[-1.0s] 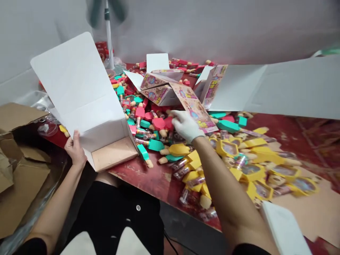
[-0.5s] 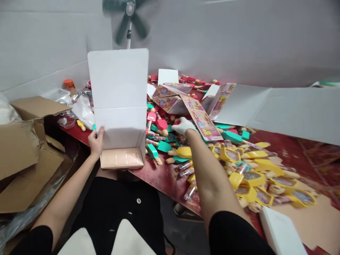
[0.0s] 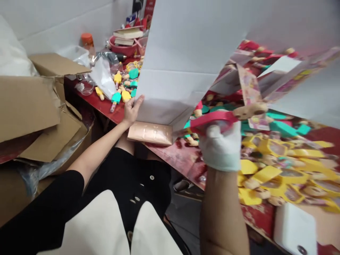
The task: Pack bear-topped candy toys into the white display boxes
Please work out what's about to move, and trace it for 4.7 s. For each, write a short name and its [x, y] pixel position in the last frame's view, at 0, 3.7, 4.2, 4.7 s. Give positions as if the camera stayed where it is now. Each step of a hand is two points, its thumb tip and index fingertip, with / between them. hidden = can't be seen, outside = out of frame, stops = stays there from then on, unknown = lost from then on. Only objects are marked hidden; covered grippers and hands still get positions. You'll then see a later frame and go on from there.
white display box with printed lid: [167, 92] [157, 96] [159, 87] [154, 94]
red bear-topped candy toy: hidden hidden [192, 96] [198, 119]
left hand: [143, 95]/[136, 107] [131, 84]/[130, 91] [135, 93]/[132, 80] [142, 80]/[139, 87]

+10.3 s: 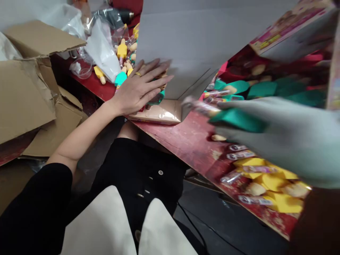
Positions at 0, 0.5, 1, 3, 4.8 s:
green bear-topped candy toy: [158, 96] hidden hidden [155, 86] [155, 86]
green bear-topped candy toy: [236, 119] [188, 110] [154, 103] stops
yellow bear-topped candy toy: hidden hidden hidden [254, 125] [175, 78]
left hand: [162, 94]/[174, 79] [160, 87]/[171, 79] [160, 94]/[171, 76] [201, 133]/[200, 124] [189, 134]/[189, 122]

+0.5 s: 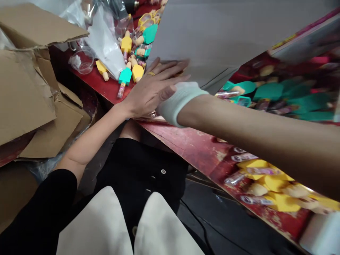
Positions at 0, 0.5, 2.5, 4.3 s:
green bear-topped candy toy: [205, 112] [166, 103] stops
yellow bear-topped candy toy: hidden hidden [281, 131] [189, 75]
left hand: [178, 86]/[188, 77] [179, 95]/[190, 73] [212, 135]/[210, 126] [202, 137]/[201, 123]

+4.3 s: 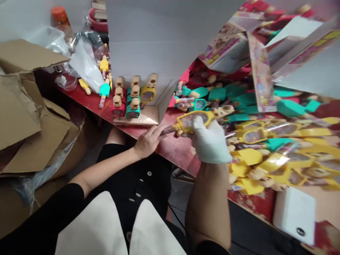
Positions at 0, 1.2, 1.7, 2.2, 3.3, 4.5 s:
yellow bear-topped candy toy: hidden [234, 156] [177, 128] hidden [145, 100] [145, 100]
red bear-topped candy toy: [173, 102] [173, 102] [173, 102] [173, 102] hidden [163, 102]
left hand: [167, 135]/[167, 125] [147, 135]/[149, 124] [175, 143]/[173, 137] [141, 138]/[142, 129] [139, 136]/[140, 133] [154, 108]/[165, 89]

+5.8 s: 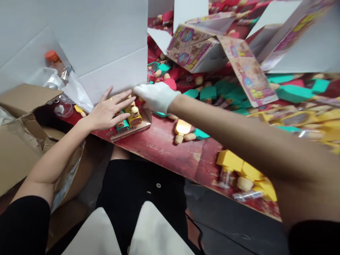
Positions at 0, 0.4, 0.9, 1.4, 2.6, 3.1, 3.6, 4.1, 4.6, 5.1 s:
white display box with printed lid: [116, 81] [116, 81] [116, 81] [116, 81] [116, 81] [116, 81] [116, 81] [114, 87] [117, 94] [131, 132]
red bear-topped candy toy: [170, 84] [174, 81] [189, 100] [149, 111] [143, 109] [143, 109] [143, 109] [143, 109] hidden hidden
red bear-topped candy toy: hidden hidden hidden hidden [156, 132] [168, 117] [152, 118] [145, 121] hidden hidden
left hand: [130, 117]/[137, 99] [123, 118]/[134, 106] [128, 119]/[136, 105] [128, 120]/[137, 106] [163, 136]/[166, 140] [151, 146]/[148, 133] [147, 148]/[149, 139] [126, 137]/[93, 127] [118, 123]/[95, 111] [108, 133]/[106, 127]
right hand: [140, 106]/[139, 95] [164, 85]/[175, 82] [171, 112]/[175, 99] [146, 118]/[148, 109] unknown

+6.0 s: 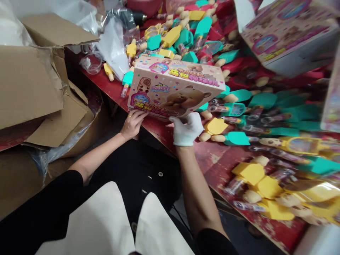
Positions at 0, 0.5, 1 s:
right hand: [170, 116]/[179, 122] [173, 117]/[175, 119] [143, 94]/[136, 68]

